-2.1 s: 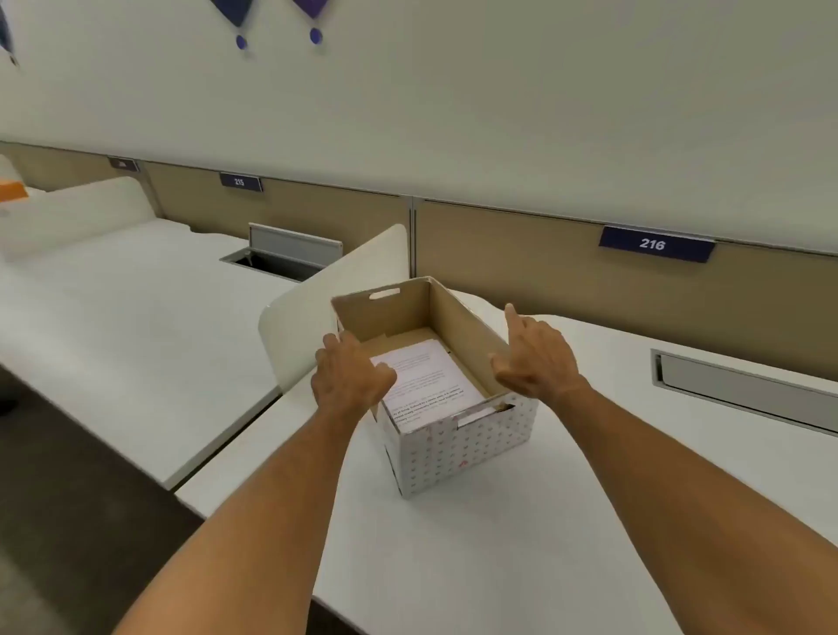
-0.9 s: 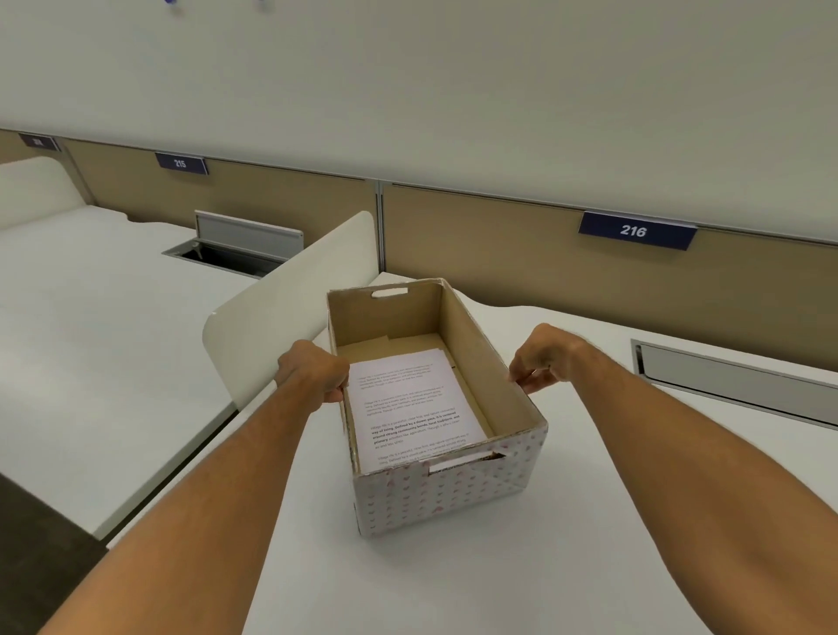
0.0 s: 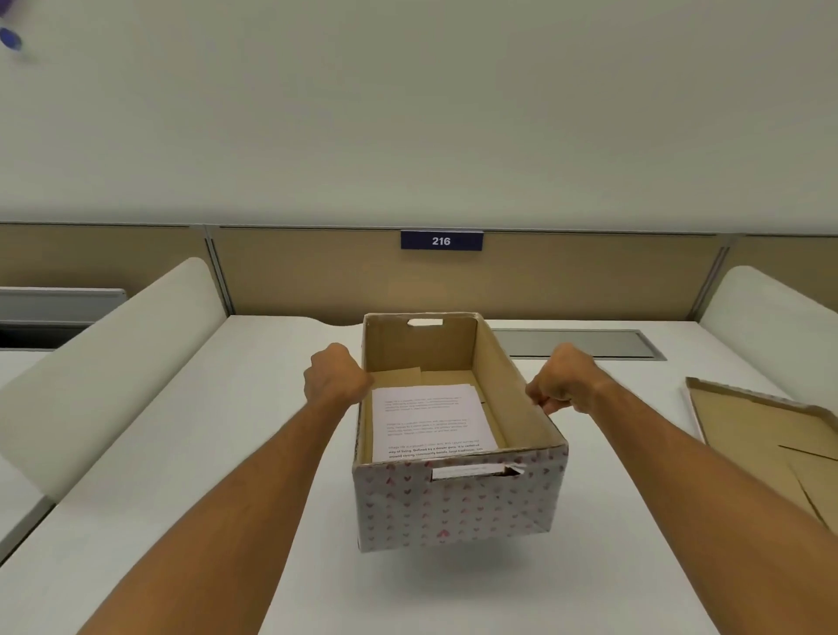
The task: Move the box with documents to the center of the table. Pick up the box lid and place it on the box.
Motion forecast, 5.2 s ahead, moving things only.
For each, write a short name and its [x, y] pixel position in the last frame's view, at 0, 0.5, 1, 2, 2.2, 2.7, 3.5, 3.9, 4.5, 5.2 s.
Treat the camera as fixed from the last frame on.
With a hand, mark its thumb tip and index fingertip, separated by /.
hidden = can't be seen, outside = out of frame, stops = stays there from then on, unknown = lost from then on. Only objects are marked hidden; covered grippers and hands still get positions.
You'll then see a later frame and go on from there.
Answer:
heart-patterned box lid: [773, 445] [773, 445] [773, 445] [773, 445] [773, 445] outside [690, 264] [604, 282] [476, 337] [460, 392]
left hand: [369, 371]/[356, 375] [378, 402]/[367, 406] [412, 388]/[391, 381] [736, 523]/[692, 454] [725, 524]/[684, 456] [694, 493]/[660, 453] [566, 326]/[569, 336] [517, 327]/[531, 336] [389, 330]/[389, 331] [387, 378]/[380, 381]
right hand: [530, 395]/[539, 396] [543, 420]/[550, 423] [543, 417]/[564, 427] [755, 504]/[800, 489] [728, 489]/[751, 503] [744, 468]/[751, 477] [751, 219]/[746, 231] [684, 200]/[679, 224] [568, 316]/[563, 325] [532, 382]/[537, 386]

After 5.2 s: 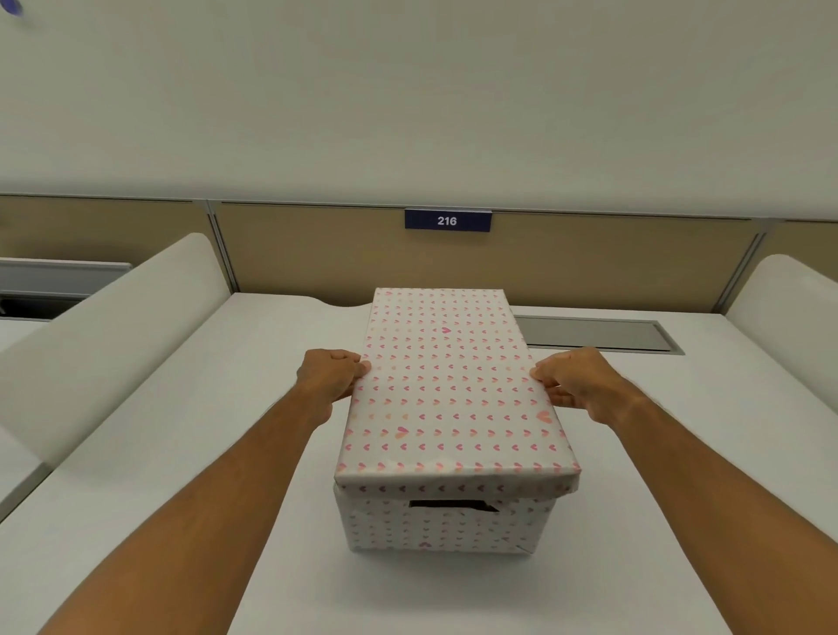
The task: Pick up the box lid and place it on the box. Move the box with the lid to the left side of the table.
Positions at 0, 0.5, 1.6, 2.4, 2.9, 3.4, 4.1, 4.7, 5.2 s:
heart-patterned cardboard box with documents: [443, 521] [443, 521] [443, 521] [443, 521] [443, 536] [404, 521] [187, 412] [160, 375] [166, 377]
heart-patterned box lid: [449, 380] [442, 383] [441, 388] [442, 390] [442, 389] [401, 374] [246, 326] [208, 304] [206, 300]
left hand: [372, 362]/[365, 365] [369, 364]/[364, 367] [367, 376]/[361, 380] [374, 447]/[364, 380] [370, 407]/[370, 409] [321, 394]/[325, 395] [177, 339]/[186, 343] [149, 315]/[157, 321] [144, 308]/[148, 310]
right hand: [526, 373]/[532, 377] [516, 384]/[523, 387] [512, 387]/[519, 392] [513, 460]/[508, 395] [501, 410]/[507, 414] [460, 389]/[465, 391] [300, 339]/[310, 343] [250, 317]/[263, 320] [241, 313]/[257, 316]

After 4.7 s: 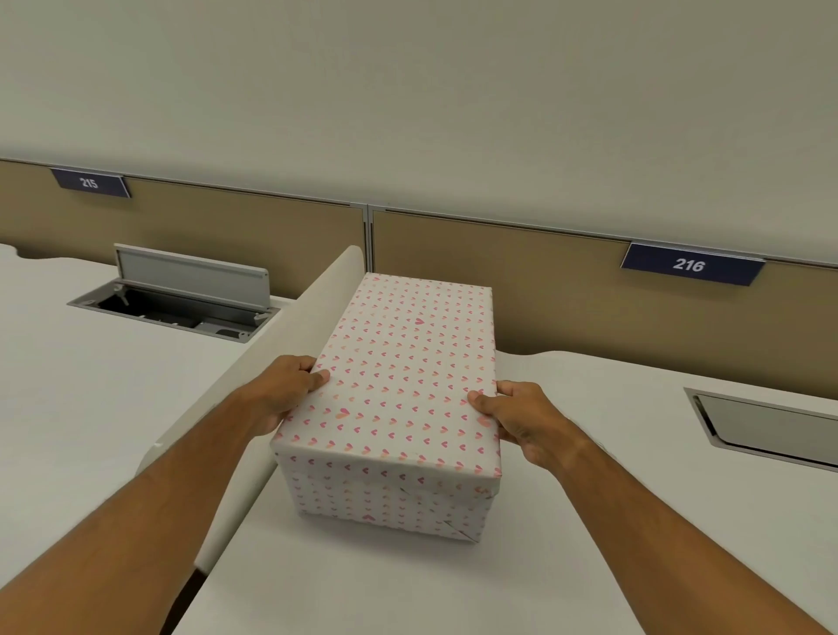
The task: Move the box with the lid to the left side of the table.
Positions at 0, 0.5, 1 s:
heart-patterned cardboard box with documents: [385, 505] [371, 487] [378, 486]
left hand: [333, 374]/[334, 377] [321, 358]/[318, 356] [384, 368]/[344, 316]
right hand: [465, 395]/[470, 394] [449, 385]/[458, 385] [454, 387]/[486, 365]

